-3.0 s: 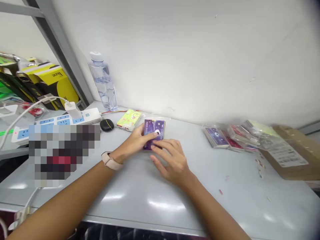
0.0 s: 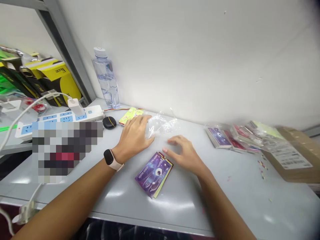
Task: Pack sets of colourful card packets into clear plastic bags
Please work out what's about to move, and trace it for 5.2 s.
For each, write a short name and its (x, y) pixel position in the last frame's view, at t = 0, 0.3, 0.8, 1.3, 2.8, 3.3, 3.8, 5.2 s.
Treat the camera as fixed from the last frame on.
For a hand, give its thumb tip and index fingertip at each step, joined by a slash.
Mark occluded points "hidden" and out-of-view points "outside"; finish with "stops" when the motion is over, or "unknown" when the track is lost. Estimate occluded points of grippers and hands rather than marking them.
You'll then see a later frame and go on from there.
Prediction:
clear plastic bag: (161, 125) (164, 134) (164, 134) (164, 128) (163, 130) (162, 128) (163, 126) (164, 141)
left hand: (152, 134)/(151, 118) (155, 140)/(158, 125) (153, 139)/(156, 120) (157, 136)/(152, 104) (165, 144)/(163, 113) (162, 135)/(155, 106) (159, 133)/(154, 108) (163, 153)/(166, 127)
right hand: (163, 148)/(167, 144) (180, 132)/(178, 130) (179, 135)/(179, 133) (175, 141)/(177, 136) (171, 137)/(173, 139) (181, 129)/(180, 139) (181, 129)/(183, 149) (179, 134)/(186, 152)

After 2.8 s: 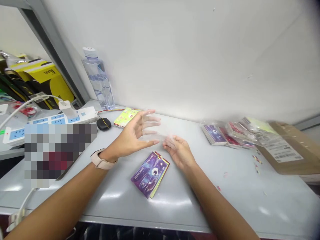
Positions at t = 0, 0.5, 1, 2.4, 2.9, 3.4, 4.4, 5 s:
clear plastic bag: (158, 129) (157, 128) (157, 125) (160, 140) (162, 138) (161, 140) (154, 129) (155, 129)
purple card packet: (149, 173) (149, 173) (149, 173) (149, 173) (149, 173) (149, 173) (149, 172) (157, 165)
left hand: (159, 143)/(156, 113) (156, 135)/(149, 106) (153, 132)/(147, 108) (159, 153)/(161, 127) (159, 151)/(159, 129) (160, 152)/(159, 131) (150, 139)/(151, 120) (150, 139)/(150, 120)
right hand: (166, 136)/(168, 138) (176, 128)/(176, 138) (176, 128)/(178, 148) (174, 133)/(181, 151) (187, 123)/(191, 140) (191, 108)/(185, 131) (157, 169)/(167, 162) (165, 157)/(167, 156)

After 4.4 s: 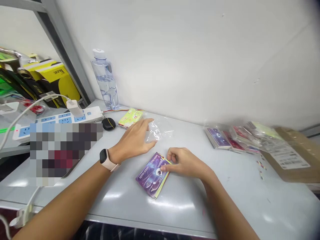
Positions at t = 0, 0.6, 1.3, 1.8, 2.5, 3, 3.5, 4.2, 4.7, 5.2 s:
clear plastic bag: (158, 130) (159, 131) (155, 133) (156, 137) (154, 129) (153, 131) (154, 132) (154, 130) (156, 134) (152, 127)
purple card packet: (153, 173) (161, 167) (175, 131) (158, 137) (153, 130) (153, 131) (155, 132) (154, 130) (156, 134) (151, 128)
lime-green card packet: hidden (151, 174) (151, 174) (151, 174) (155, 171) (182, 127) (178, 127) (169, 131) hidden hidden
left hand: (154, 141)/(155, 121) (154, 140)/(154, 122) (155, 141)/(154, 122) (154, 143)/(156, 130) (148, 138)/(150, 125) (150, 137)/(151, 126) (151, 138)/(152, 127) (152, 135)/(152, 123) (155, 138)/(156, 127) (149, 132)/(149, 120)
right hand: (160, 170)/(171, 164) (169, 159)/(171, 158) (185, 133)/(189, 131) (168, 142)/(165, 137) (161, 163)/(166, 160) (195, 129)/(197, 133) (189, 130)/(191, 134) (177, 135)/(180, 138) (168, 144)/(161, 140) (158, 171)/(166, 160)

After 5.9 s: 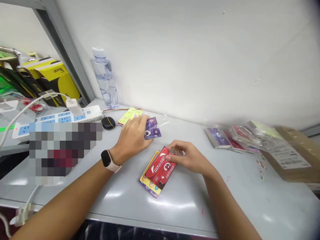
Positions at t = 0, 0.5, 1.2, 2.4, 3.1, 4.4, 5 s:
clear plastic bag: (153, 127) (153, 131) (158, 137) (153, 129) (154, 133) (152, 129) (152, 131)
purple card packet: (152, 128) (154, 131) (158, 137) (153, 130) (155, 133) (151, 129) (152, 131)
red card packet: (161, 167) (180, 130) (171, 139) hidden hidden hidden hidden
yellow card packet: (150, 180) (150, 180) (150, 180) (161, 158) (171, 132) hidden hidden
red and blue card packet: (153, 193) (153, 193) (153, 193) (153, 193) (153, 193) (155, 173) (173, 130)
left hand: (149, 134)/(150, 123) (150, 135)/(152, 125) (156, 141)/(159, 129) (150, 135)/(151, 124) (154, 139)/(155, 125) (148, 135)/(151, 121) (149, 135)/(152, 121)
right hand: (165, 158)/(168, 156) (190, 130)/(194, 132) (174, 137)/(177, 135) (174, 150)/(176, 151) (176, 136)/(179, 136) (162, 165)/(171, 162) (183, 134)/(190, 137)

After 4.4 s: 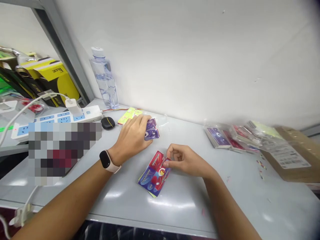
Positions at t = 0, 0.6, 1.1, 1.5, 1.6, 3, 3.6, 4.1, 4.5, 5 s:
clear plastic bag: (151, 129) (151, 131) (155, 135) (154, 133) (152, 129) (153, 131) (155, 135) stops
purple card packet: (151, 129) (151, 131) (156, 136) (154, 133) (152, 131) (153, 132) (155, 135) (154, 137) (155, 137) (153, 141)
red and blue card packet: (155, 173) (173, 131) (170, 133) hidden hidden hidden hidden hidden hidden hidden
lime-green card packet: hidden (155, 174) (155, 174) (155, 174) (155, 174) (176, 128) (170, 133) (160, 133) stops
left hand: (148, 135)/(150, 121) (149, 135)/(152, 121) (152, 139)/(158, 125) (151, 137)/(155, 124) (148, 135)/(152, 121) (149, 137)/(153, 120) (150, 139)/(157, 125) (152, 139)/(158, 127) (153, 139)/(160, 124) (154, 140)/(162, 125)
right hand: (162, 166)/(170, 162) (182, 134)/(190, 137) (176, 136)/(180, 137) (173, 140)/(171, 143) (166, 146)/(170, 152) (185, 132)/(191, 132) (176, 137)/(180, 136) (163, 150)/(156, 137) (161, 152)/(156, 136) (159, 154)/(154, 140)

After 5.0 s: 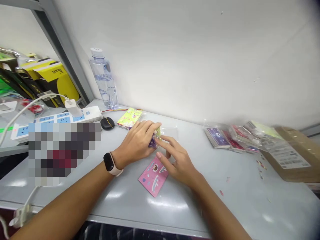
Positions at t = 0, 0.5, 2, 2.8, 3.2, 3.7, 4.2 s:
clear plastic bag: (155, 136) (154, 135) (149, 128) (149, 129) (152, 134) (155, 138) (155, 142)
purple card packet: (152, 141) (151, 139) (146, 130) (147, 133) (150, 137) (153, 140) (154, 145)
pink card packet: (154, 175) (154, 175) (154, 175) (166, 162) (179, 135) (174, 137) (168, 142)
left hand: (154, 140)/(162, 125) (155, 138)/(162, 123) (150, 132)/(152, 114) (148, 136)/(154, 117) (149, 138)/(158, 120) (151, 141)/(162, 123) (154, 144)/(166, 127)
right hand: (159, 154)/(153, 141) (163, 152)/(157, 140) (157, 166)/(165, 160) (172, 149)/(173, 143) (188, 131)/(193, 130) (181, 135)/(186, 133) (171, 139)/(175, 138)

